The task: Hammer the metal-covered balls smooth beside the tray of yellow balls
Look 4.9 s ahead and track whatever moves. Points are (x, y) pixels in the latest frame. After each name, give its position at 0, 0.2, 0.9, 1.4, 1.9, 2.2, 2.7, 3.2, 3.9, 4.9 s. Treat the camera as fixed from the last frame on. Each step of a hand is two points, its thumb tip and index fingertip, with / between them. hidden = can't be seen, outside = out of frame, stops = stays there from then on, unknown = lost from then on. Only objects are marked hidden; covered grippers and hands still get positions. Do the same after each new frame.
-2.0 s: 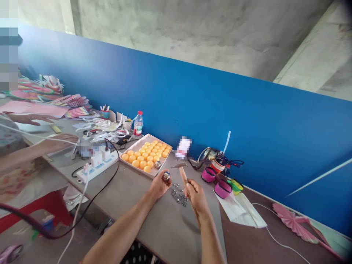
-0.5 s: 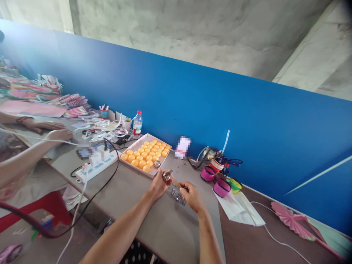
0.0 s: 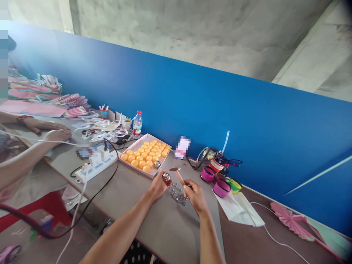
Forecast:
wooden-handled hammer: (184, 185) (185, 182) (185, 188) (183, 186) (188, 196) (189, 206) (190, 214) (192, 212) (189, 213) (186, 213)
shiny metal-covered ball: (167, 177) (167, 177) (165, 176) (164, 176) (163, 177) (166, 178) (172, 181) (175, 180) stops
left hand: (165, 169)/(168, 171) (169, 172)/(168, 170) (162, 167)/(168, 172) (163, 168)/(166, 174) (164, 168)/(165, 175) (168, 171)/(168, 175) (171, 173)/(175, 177) (175, 180)/(177, 176) (175, 178)/(177, 176) (174, 176)/(176, 177)
right hand: (184, 187)/(180, 186) (186, 185)/(183, 184) (185, 184)/(182, 186) (184, 184)/(180, 185) (188, 193)/(185, 191) (191, 207)/(185, 198) (191, 205)/(184, 203) (188, 203)/(185, 197) (183, 205)/(182, 201) (181, 206)/(180, 202)

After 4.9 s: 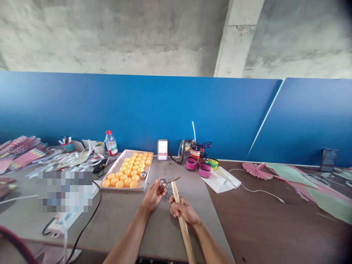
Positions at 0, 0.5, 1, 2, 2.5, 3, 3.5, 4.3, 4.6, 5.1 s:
left hand: (161, 181)/(163, 181) (163, 184)/(162, 177) (162, 183)/(163, 178) (159, 179)/(164, 185) (159, 180)/(165, 185) (162, 184)/(162, 177) (164, 186)/(164, 179) stops

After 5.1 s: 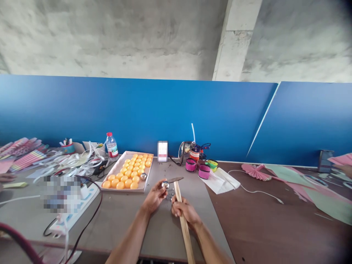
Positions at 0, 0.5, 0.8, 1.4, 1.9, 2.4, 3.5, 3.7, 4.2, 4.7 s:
shiny metal-covered ball: (165, 186) (165, 184) (165, 184) (167, 186) (164, 186) (164, 183) (159, 182) (159, 181) (163, 183) (163, 183)
left hand: (166, 188)/(166, 180) (165, 187)/(166, 180) (165, 187)/(165, 180) (166, 189)/(167, 181) (165, 188)/(166, 180) (163, 184)/(165, 182) (157, 179)/(160, 184) (156, 180)/(159, 184) (162, 183)/(162, 182) (163, 183)/(163, 184)

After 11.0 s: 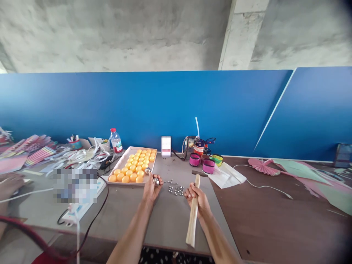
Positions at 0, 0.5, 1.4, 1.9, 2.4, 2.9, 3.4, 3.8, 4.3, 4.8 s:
wooden-handled hammer: (195, 199) (194, 200) (191, 201) (191, 198) (190, 196) (188, 194) (187, 196) (185, 186) (179, 179) (179, 191)
shiny metal-covered ball: (156, 182) (158, 183) (162, 184) hidden hidden hidden (162, 187) (160, 187) (161, 186) (162, 189)
shiny metal-covered ball: (148, 171) (148, 171) (148, 171) (150, 167) (152, 163) (154, 159) (161, 179) (156, 180) (157, 178) (157, 184)
left hand: (153, 171)/(155, 177) (155, 171)/(158, 178) (163, 176)/(163, 179) (162, 167)/(162, 166) (150, 176)/(150, 172) (158, 162)/(157, 160) (157, 174)/(163, 175) (152, 176)/(159, 177) (154, 175)/(159, 177) (154, 177)/(160, 180)
right hand: (192, 185)/(192, 187) (190, 186)/(190, 188) (186, 190)/(186, 189) (186, 189)/(185, 189) (185, 190)/(184, 189) (184, 188)/(182, 188) (186, 193)/(183, 188) (181, 182)/(179, 175) (178, 184)/(177, 178) (178, 189)/(177, 187)

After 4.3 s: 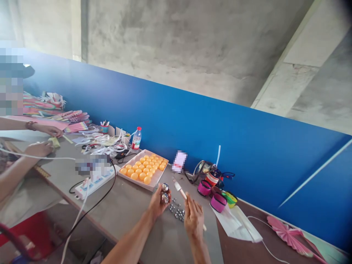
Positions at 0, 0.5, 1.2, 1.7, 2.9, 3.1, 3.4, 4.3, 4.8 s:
wooden-handled hammer: (186, 199) (183, 213) (185, 208) stops
right hand: (185, 205)/(184, 197) (183, 211)/(182, 207) (188, 208)/(185, 208) (190, 209)/(185, 206) stops

